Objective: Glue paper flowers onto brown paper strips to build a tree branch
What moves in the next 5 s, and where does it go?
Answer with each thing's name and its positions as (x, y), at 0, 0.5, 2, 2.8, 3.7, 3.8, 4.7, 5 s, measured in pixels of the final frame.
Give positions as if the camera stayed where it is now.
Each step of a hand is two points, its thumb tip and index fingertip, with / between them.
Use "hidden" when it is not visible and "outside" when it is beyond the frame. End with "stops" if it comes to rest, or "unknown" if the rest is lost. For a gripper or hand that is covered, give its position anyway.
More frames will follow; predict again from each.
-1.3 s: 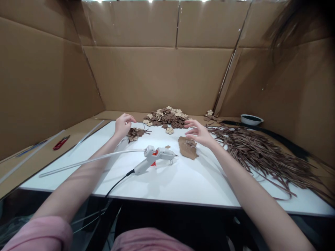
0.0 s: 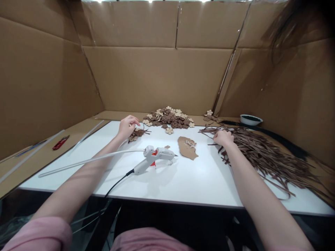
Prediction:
brown paper strip: hidden hidden (194, 130) (179, 130) (155, 127) stops
left hand: (134, 125)/(139, 126) (134, 126)/(140, 127) (153, 126)/(155, 125) (160, 127)/(161, 132) (153, 123)/(152, 126) stops
right hand: (215, 139)/(215, 137) (215, 139)/(216, 138) (189, 122)/(192, 120) (181, 133)/(181, 131) (231, 122)/(232, 120) (227, 128)/(225, 124) (217, 144)/(207, 141) (219, 148)/(204, 141)

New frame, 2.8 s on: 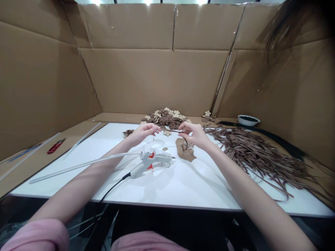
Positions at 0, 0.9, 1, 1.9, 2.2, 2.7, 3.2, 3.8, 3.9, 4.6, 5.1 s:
brown paper strip: (176, 132) (152, 129) (152, 129) (153, 130) stops
left hand: (158, 128)/(158, 133) (151, 125)/(149, 128) (151, 125)/(149, 128) (151, 126)/(151, 129) stops
right hand: (179, 135)/(179, 132) (229, 123)/(230, 120) (225, 129)/(223, 125) (216, 145)/(205, 143) (217, 149)/(202, 142) (218, 150)/(201, 140) (222, 152)/(205, 143) (228, 155)/(211, 145) (228, 156)/(210, 146) (230, 163)/(211, 155) (227, 184)/(203, 170)

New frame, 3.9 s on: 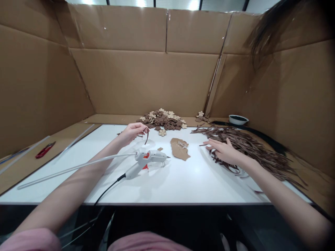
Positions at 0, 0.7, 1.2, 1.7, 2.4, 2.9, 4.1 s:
right hand: (219, 154)/(203, 145) (222, 160)/(205, 154) (219, 180)/(197, 168) (201, 149)/(193, 145) (178, 141)/(180, 135) (182, 133)/(179, 130) (182, 134)/(183, 122)

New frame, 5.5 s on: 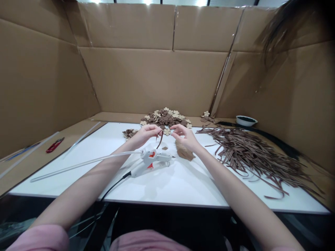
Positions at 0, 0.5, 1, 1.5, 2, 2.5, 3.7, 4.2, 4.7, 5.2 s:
left hand: (161, 131)/(161, 134) (162, 131)/(162, 135) (163, 133)/(162, 137) (164, 135)/(164, 137) (166, 135)/(165, 138) (166, 136)/(164, 138) (165, 131)/(163, 133) (162, 128)/(161, 130) stops
right hand: (172, 134)/(170, 130) (166, 135)/(165, 133) (167, 133)/(168, 133) (167, 132)/(168, 132) (167, 132)/(168, 131) (168, 131)/(169, 131) (164, 136)/(166, 131) (162, 139)/(161, 145) (161, 141)/(160, 145) (161, 142)/(161, 146)

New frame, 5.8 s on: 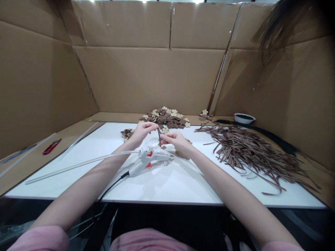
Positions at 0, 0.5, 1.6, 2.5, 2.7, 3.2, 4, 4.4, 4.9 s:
brown paper strip: (160, 135) (161, 136) (161, 136) (161, 135) (161, 135) (161, 135) (165, 136) (166, 138) (169, 139)
left hand: (159, 126)/(158, 129) (159, 126)/(158, 129) (159, 127)/(158, 131) (159, 126)/(157, 131) (159, 126)/(157, 130) (158, 125)/(156, 130) (163, 126)/(160, 130) (165, 128)/(163, 131) (164, 128)/(165, 130)
right hand: (161, 136)/(159, 143) (161, 136)/(159, 144) (162, 140)/(161, 145) (161, 141)/(162, 145) (162, 141)/(162, 145) (162, 141)/(162, 145) (164, 133)/(163, 137) (164, 133)/(164, 135) (166, 132)/(167, 134)

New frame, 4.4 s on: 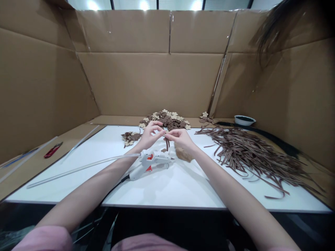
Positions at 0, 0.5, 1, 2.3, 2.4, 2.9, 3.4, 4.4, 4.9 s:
brown paper strip: (167, 141) (170, 141) (174, 137) (174, 139) (174, 140) (171, 145) (171, 147) stops
beige paper flower: (166, 134) (166, 134) (166, 133) (158, 138) (158, 137) (161, 134) (164, 133) (166, 135) (166, 136)
left hand: (165, 131)/(163, 134) (164, 130)/(165, 133) (166, 144)/(169, 136) (163, 142)/(160, 141) (164, 140)/(160, 140) (164, 139)/(164, 136) (166, 139)/(165, 133) (168, 141)/(168, 135) (169, 140)/(169, 137)
right hand: (165, 136)/(165, 137) (166, 135)/(167, 137) (171, 129)/(172, 132) (171, 131)/(172, 134) (170, 132)/(172, 135) (166, 138)/(169, 141) (165, 139)/(168, 142) (165, 139)/(168, 144) (166, 140)/(169, 145)

